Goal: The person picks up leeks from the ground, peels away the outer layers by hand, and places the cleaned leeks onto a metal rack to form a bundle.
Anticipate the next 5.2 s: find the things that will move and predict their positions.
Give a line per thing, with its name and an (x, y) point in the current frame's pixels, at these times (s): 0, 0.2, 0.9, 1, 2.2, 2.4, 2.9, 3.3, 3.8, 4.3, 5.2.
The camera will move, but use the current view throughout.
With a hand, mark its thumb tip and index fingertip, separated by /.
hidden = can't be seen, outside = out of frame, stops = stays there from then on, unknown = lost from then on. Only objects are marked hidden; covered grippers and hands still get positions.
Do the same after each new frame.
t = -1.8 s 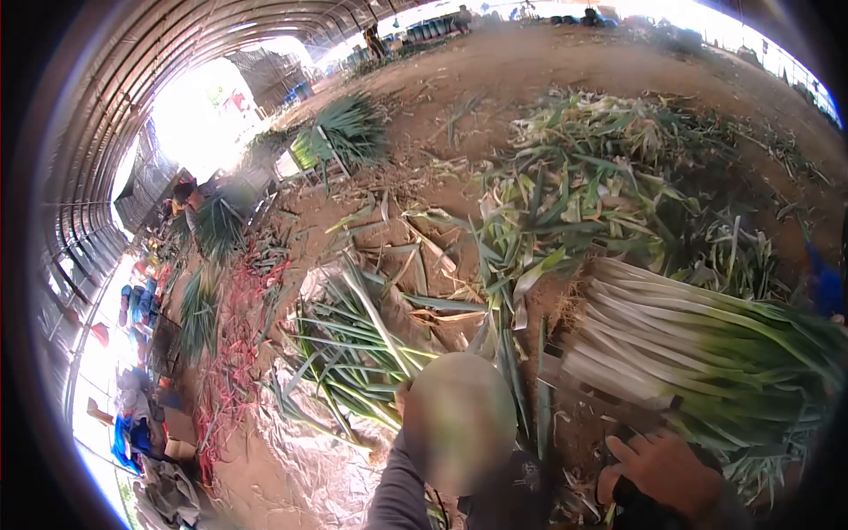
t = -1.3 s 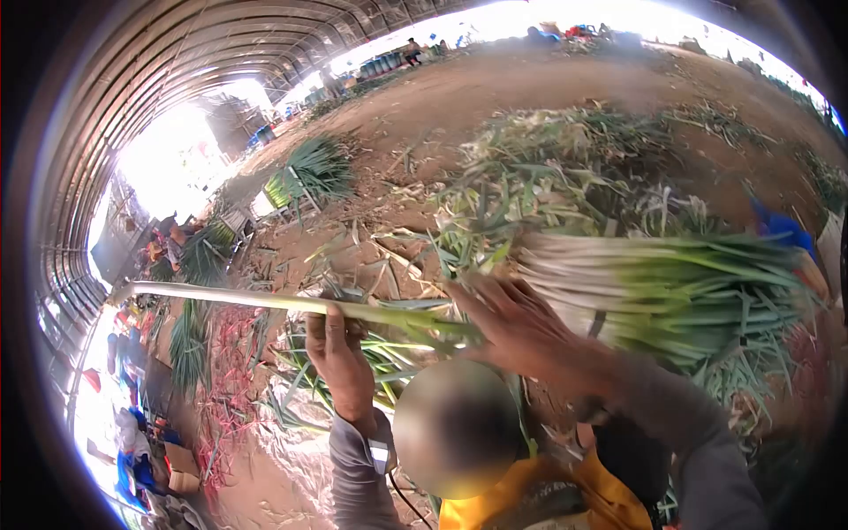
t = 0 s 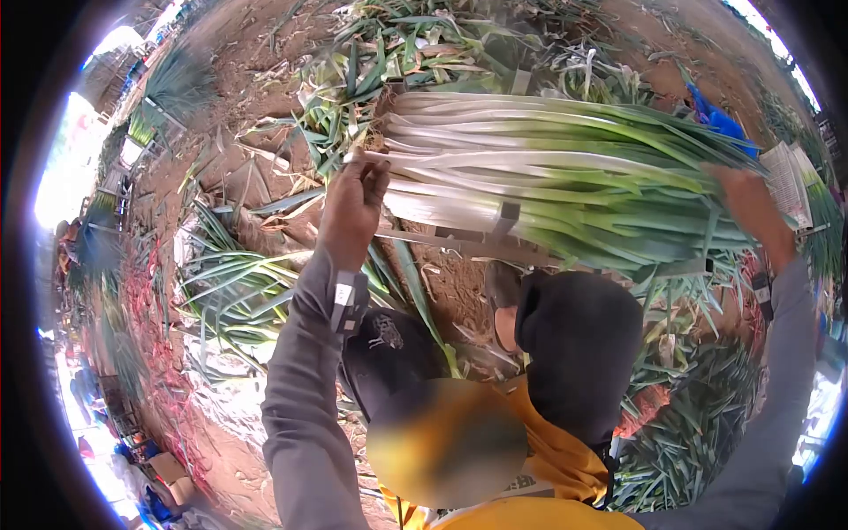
single long leek: (543, 162) (542, 175) (528, 183) (521, 183) hidden hidden hidden hidden hidden hidden hidden
pair of thick leeks: (257, 330) (257, 330) (257, 330) (257, 330) (257, 330) (257, 330) (257, 330) (257, 330) (257, 330) (280, 339) (188, 321)
loose green leek leaf: hidden hidden hidden hidden (359, 254) (359, 254) (317, 316) (334, 294) (342, 369) (374, 394) (374, 394)
left hand: (358, 153)/(365, 154) (384, 157)/(390, 158) (417, 165)/(417, 155) (419, 170)/(418, 161) (332, 257)/(331, 243) (336, 249)/(336, 237) (295, 296)/(294, 287) (300, 303)/(305, 287) (327, 360)/(333, 348) (339, 359)/(343, 346) (108, 320)/(111, 297)
right hand: (723, 194)/(709, 164) (704, 207)/(687, 161) (570, 191)/(568, 179) (569, 194)/(565, 181) (459, 298)/(421, 273) (434, 287)/(405, 264) (448, 306)/(426, 278) (446, 318)/(419, 288) (464, 317)/(433, 285) (462, 316)/(431, 284) (398, 341)/(371, 313)

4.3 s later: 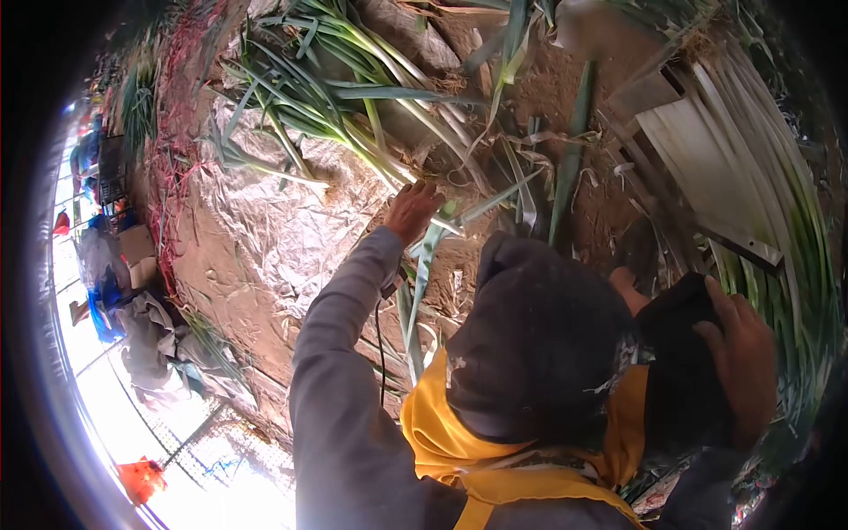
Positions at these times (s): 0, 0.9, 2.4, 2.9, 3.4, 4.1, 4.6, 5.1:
pair of thick leeks: (363, 146) (259, 56) (760, 331) hidden hidden (819, 237) (817, 233) (827, 224)
right hand: (707, 331)/(714, 280) (715, 368)/(732, 325) (686, 488)/(728, 415) unknown

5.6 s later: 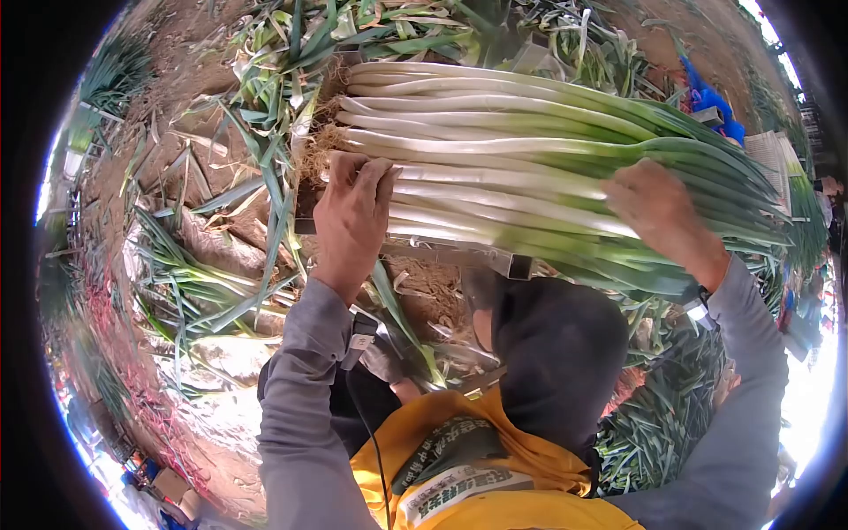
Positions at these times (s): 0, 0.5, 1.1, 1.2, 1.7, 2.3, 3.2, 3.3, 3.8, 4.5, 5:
pair of thick leeks: (550, 164) (545, 153) (549, 149) (544, 149) stops
pair of leeks with bushy roots: hidden hidden hidden hidden hidden hidden (212, 387) (210, 387) (210, 382) (186, 371) (202, 507)
left hand: (391, 176)/(389, 164) (395, 168)/(397, 147) (399, 167)/(400, 135) (399, 168)/(401, 135) (387, 197)/(383, 171) (260, 378)/(266, 375) (258, 383)/(260, 383) (257, 382)/(259, 384) (258, 382)/(258, 384) (224, 352)/(225, 352) outside/(300, 512)
right hand: (619, 205)/(610, 186) (601, 163)/(593, 151) (590, 161)/(590, 156) (586, 162)/(586, 156) (601, 163)/(586, 143) (531, 249)/(524, 221) (461, 326)/(454, 291) (463, 334)/(455, 295) (503, 328)/(490, 290) (440, 378)/(423, 341) (282, 437)/(214, 426)

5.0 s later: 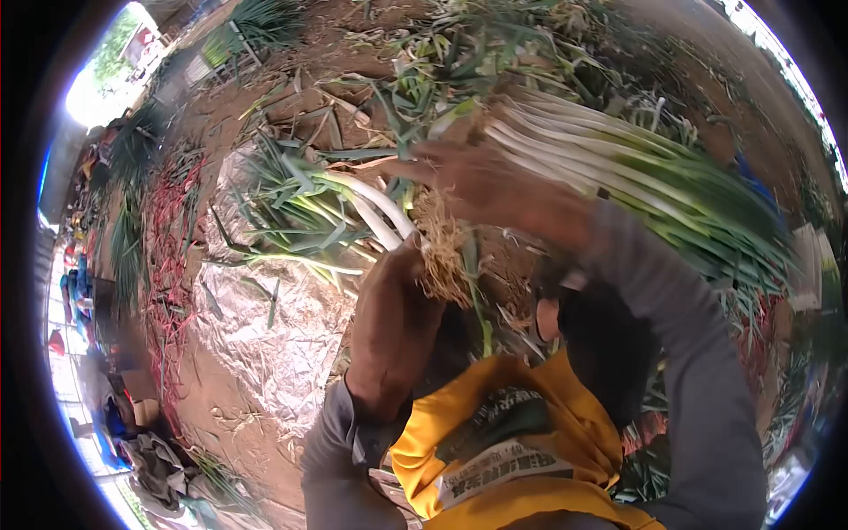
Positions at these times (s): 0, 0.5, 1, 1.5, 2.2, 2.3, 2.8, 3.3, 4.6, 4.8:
pair of leeks with bushy roots: (341, 188) (435, 205) (677, 123) (619, 194) (610, 190) (615, 190) (612, 191) (599, 190) (627, 206) (627, 206)
left hand: (436, 273)/(438, 237) (445, 407)/(448, 363) (484, 138)/(476, 142) (503, 148)/(505, 141) (492, 153)/(500, 144) (491, 154)/(500, 144) (495, 154)/(501, 147) (492, 153)/(503, 143) (515, 161)/(531, 150) (517, 161)/(536, 149)
right hand: (437, 210)/(394, 171) (432, 162)/(438, 168) (754, 142)/(741, 116) (677, 227)/(656, 203) (660, 230)/(652, 204) (662, 228)/(655, 203) (653, 209)/(652, 199) (629, 201)/(623, 190) (744, 255)/(741, 234) (744, 259)/(743, 237)

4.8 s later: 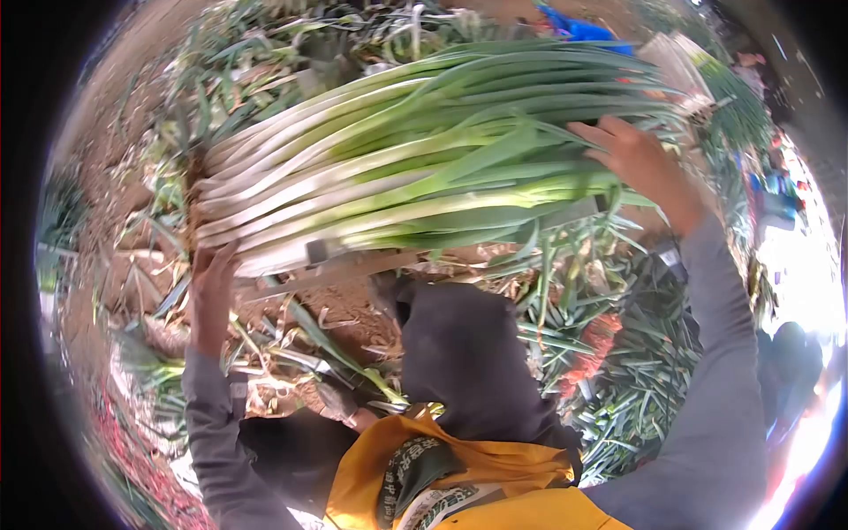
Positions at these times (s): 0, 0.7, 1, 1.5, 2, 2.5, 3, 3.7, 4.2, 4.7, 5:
bunch of slender leeks: hidden hidden hidden hidden (204, 427) (208, 418) (213, 427) (211, 427) (207, 445) (181, 477) (163, 500)
left hand: (234, 265)/(236, 239) (233, 267)/(237, 244) (233, 269)/(234, 249) (196, 301)/(187, 273) (235, 431)/(232, 426) (236, 401)/(236, 414) (248, 427)/(246, 431) (257, 423)/(259, 424) (243, 460)/(249, 454) (202, 482)/(197, 468) (160, 498)/(151, 471)
right hand: (598, 154)/(581, 126) (664, 185)/(657, 172) (661, 203)/(661, 193) (584, 327)/(590, 307) (348, 335)/(334, 314) (294, 367)/(268, 350) (309, 363)/(274, 339) (305, 364)/(273, 338) (308, 375)/(273, 349) (270, 402)/(244, 373) (185, 444)/(169, 410)

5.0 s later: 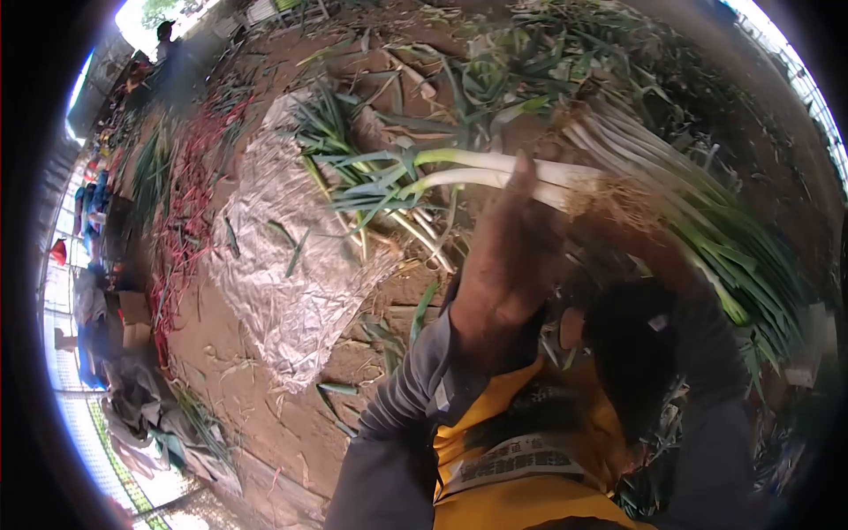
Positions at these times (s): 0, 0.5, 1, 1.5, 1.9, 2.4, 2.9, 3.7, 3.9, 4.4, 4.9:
bunch of slender leeks: (444, 166) (631, 135) (606, 160) (580, 173) (584, 180) (678, 47) (695, 124) (698, 162) stops
left hand: (516, 162)/(557, 151) (689, 152)/(642, 105) (684, 56)/(657, 31) (605, 53)/(592, 28) (659, 59)/(631, 9) unknown
right hand: (578, 190)/(560, 164) (638, 95)/(635, 100) (610, 207)/(609, 168) (607, 222)/(602, 179) (591, 251)/(621, 182) (677, 116)/(732, 63) unknown

